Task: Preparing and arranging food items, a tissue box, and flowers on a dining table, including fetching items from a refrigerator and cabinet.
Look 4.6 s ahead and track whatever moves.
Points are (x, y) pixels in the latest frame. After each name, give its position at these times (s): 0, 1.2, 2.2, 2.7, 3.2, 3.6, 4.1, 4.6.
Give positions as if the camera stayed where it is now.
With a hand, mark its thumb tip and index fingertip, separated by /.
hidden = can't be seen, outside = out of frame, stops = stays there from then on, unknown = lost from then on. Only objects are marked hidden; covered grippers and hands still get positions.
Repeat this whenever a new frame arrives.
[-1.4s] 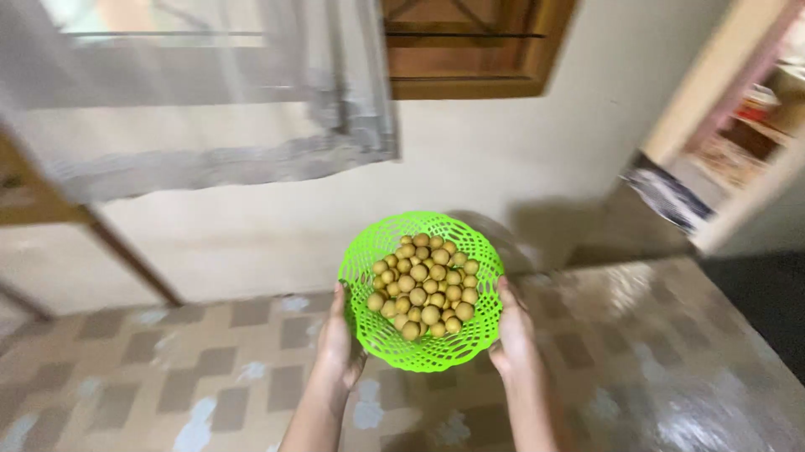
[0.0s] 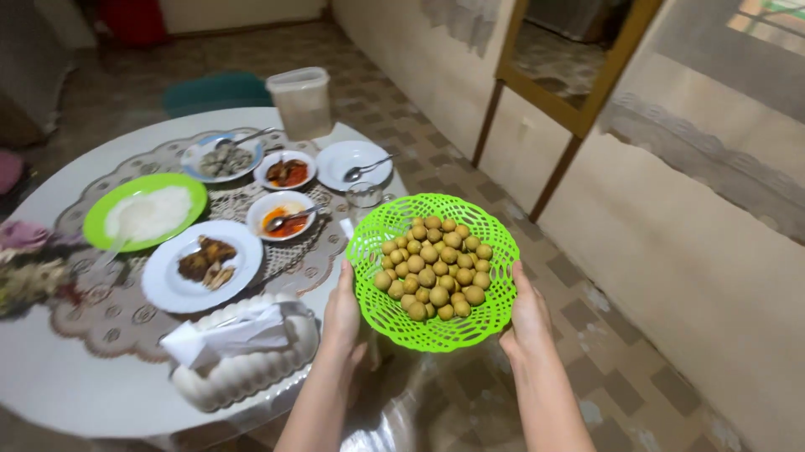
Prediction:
green plastic basket of round brown fruit: (434, 271) (144, 303) (27, 335) (84, 352) (101, 351) (106, 352) (105, 347) (84, 347)
left hand: (345, 264)/(375, 263) (21, 320)/(82, 301) outside (24, 353)/(45, 339) (53, 355)/(65, 344) (54, 357)/(59, 347) (45, 350)/(44, 336) (18, 314)/(14, 299)
right hand: (518, 265)/(495, 260) (246, 273)/(237, 263) (100, 323)/(131, 312) (140, 346)/(166, 336) (150, 349)/(173, 345) (163, 351)/(194, 340) (172, 354)/(204, 338) (148, 307)/(157, 299)

